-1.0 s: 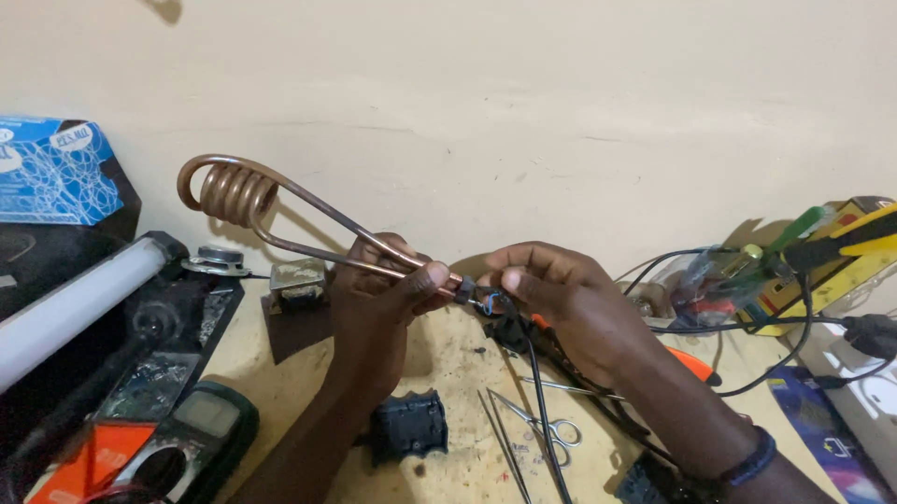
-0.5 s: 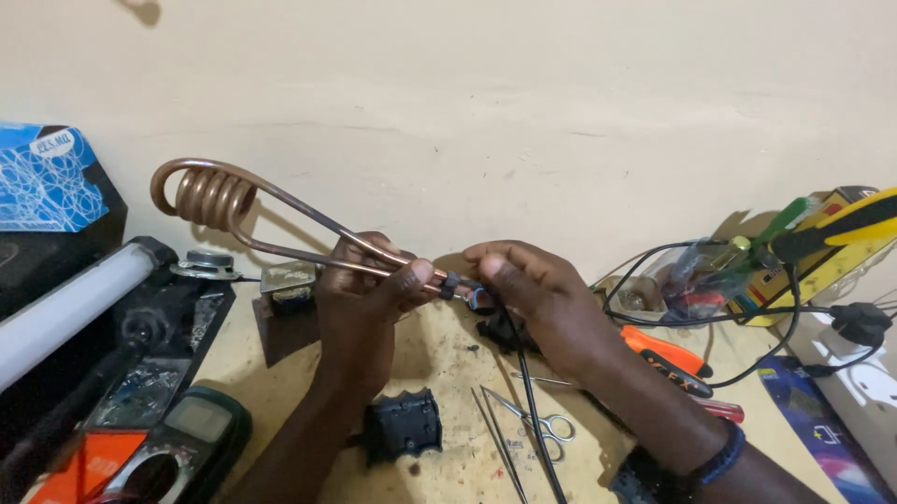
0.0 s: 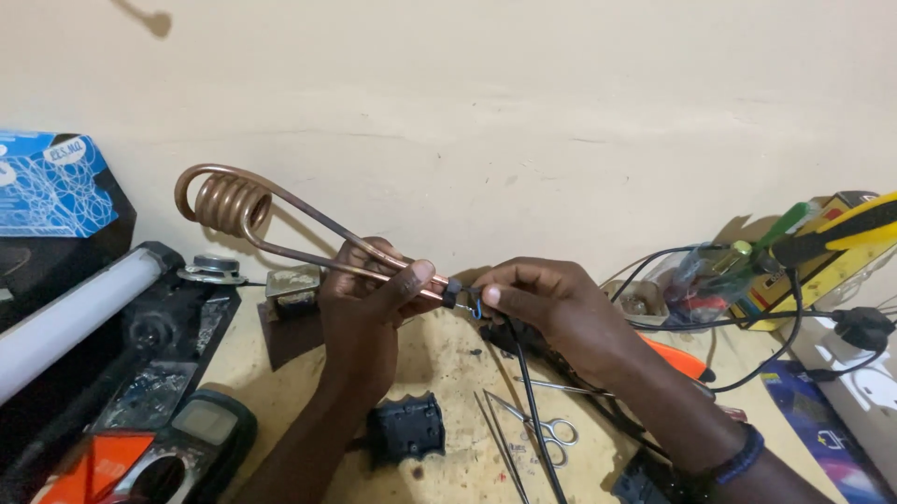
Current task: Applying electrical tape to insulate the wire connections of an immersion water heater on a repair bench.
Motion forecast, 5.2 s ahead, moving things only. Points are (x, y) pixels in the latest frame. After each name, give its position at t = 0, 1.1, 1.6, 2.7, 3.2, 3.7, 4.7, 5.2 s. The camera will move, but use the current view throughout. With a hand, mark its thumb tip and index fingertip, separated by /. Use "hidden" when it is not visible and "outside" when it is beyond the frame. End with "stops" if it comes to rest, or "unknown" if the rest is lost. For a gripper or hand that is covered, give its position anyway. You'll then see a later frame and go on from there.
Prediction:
copper coil immersion heater with black cord: (311, 235) (310, 238) (312, 237) (310, 236) (294, 237) (288, 241) (332, 277) (330, 319)
black plastic handle shell half: (406, 427) (406, 427) (406, 427) (406, 427) (406, 427) (402, 405) (438, 383) (438, 383)
left hand: (426, 262)/(397, 255) (428, 263)/(399, 257) (430, 267)/(401, 259) (416, 258)/(397, 269) (409, 255)/(397, 272) (406, 247)/(397, 276) (439, 284)/(431, 322) (423, 333)/(431, 348)
right hand: (487, 294)/(467, 289) (479, 295)/(464, 282) (501, 275)/(477, 266) (564, 315)/(545, 315) (544, 357)/(533, 364) (421, 434)/(431, 399) (493, 335)/(501, 314) (474, 399)/(470, 347)

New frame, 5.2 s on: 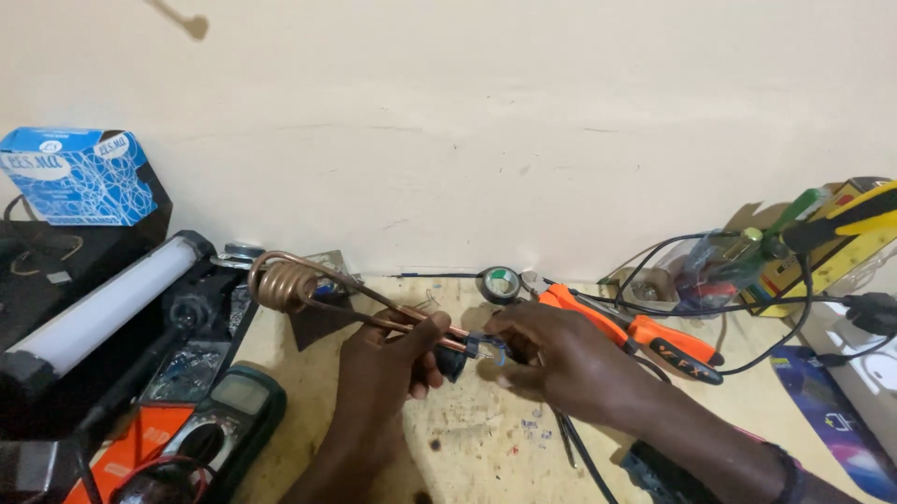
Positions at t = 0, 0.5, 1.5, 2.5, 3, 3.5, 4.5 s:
copper coil immersion heater with black cord: (357, 302) (362, 318) (363, 325) (356, 326) (356, 326) (356, 328) (347, 332)
black plastic handle shell half: (448, 361) (448, 361) (448, 361) (448, 361) (448, 361) (448, 361) (474, 357)
left hand: (444, 316)/(451, 330) (438, 336)/(440, 363) (411, 356)/(420, 318) (408, 343)/(420, 308) (429, 347)/(430, 315) (429, 346)/(437, 314) (416, 348)/(428, 311)
right hand: (491, 379)/(488, 331) (463, 340)/(464, 322) (491, 353)/(487, 314) (478, 340)/(477, 314) (475, 343)/(472, 316) (475, 345)/(475, 317) (503, 397)/(510, 411)

